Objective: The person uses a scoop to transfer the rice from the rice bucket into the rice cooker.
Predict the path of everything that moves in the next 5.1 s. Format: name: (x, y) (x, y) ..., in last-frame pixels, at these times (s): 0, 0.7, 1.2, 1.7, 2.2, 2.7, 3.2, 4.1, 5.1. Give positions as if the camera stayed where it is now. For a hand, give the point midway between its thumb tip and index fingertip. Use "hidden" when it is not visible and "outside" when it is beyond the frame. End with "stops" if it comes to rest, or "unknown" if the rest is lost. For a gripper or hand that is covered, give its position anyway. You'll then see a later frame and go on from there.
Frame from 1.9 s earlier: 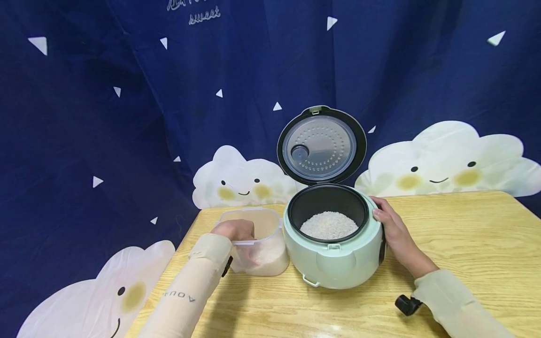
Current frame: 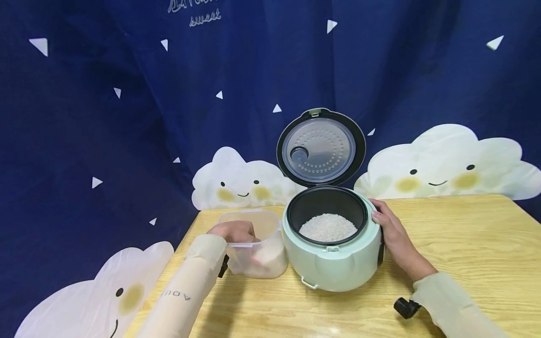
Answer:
pink plastic rice scoop: (260, 258) (264, 242) (263, 234) (261, 230) (258, 227) (254, 224) (251, 222) (258, 211) (296, 201)
left hand: (255, 247) (254, 238) (249, 233) (246, 228) (241, 226) (238, 224) (234, 224) (243, 214) (280, 203)

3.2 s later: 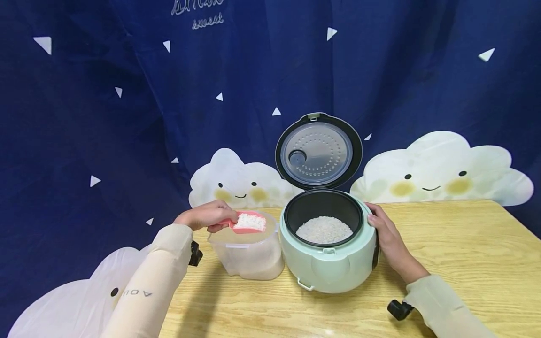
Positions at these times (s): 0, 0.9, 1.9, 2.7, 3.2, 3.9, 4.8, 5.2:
pink plastic rice scoop: (249, 223) (256, 212) (294, 203) (315, 210) (321, 213) (318, 220) (301, 212) (286, 206)
left hand: (232, 224) (241, 215) (278, 204) (298, 210) (306, 210) (307, 213) (290, 207) (272, 201)

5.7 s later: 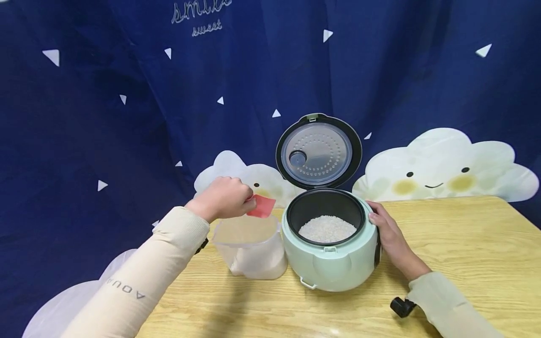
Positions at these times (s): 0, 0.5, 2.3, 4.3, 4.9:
pink plastic rice scoop: (261, 207) (242, 222) (238, 259) (237, 263) (243, 259)
left hand: (247, 202) (232, 215) (242, 241) (242, 240) (243, 250)

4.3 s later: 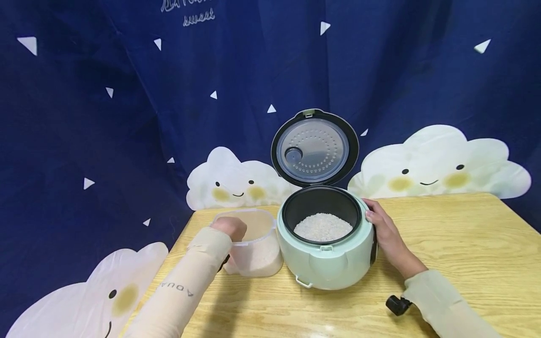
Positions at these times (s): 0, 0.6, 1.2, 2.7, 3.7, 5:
pink plastic rice scoop: (232, 263) (237, 258) (240, 257) (251, 258) stops

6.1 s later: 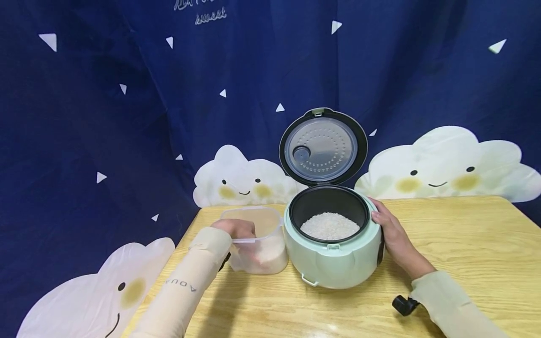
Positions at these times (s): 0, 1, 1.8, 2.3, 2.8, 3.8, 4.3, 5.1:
pink plastic rice scoop: (258, 255) (258, 254) (265, 246) (265, 238) (263, 230) (260, 226) stops
left hand: (251, 246) (247, 246) (258, 241) (254, 237) (250, 231) (244, 225) stops

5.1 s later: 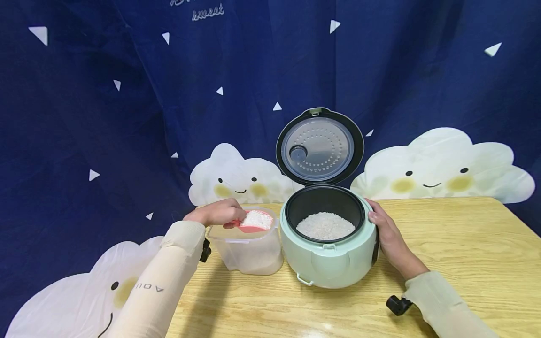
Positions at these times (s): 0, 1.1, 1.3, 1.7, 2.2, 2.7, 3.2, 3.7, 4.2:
pink plastic rice scoop: (255, 222) (252, 216) (255, 213) (261, 206) (275, 203) (286, 205) (289, 205) (295, 202) (295, 198)
left hand: (238, 221) (237, 215) (238, 212) (244, 206) (258, 203) (268, 204) (273, 202) (277, 201) (280, 197)

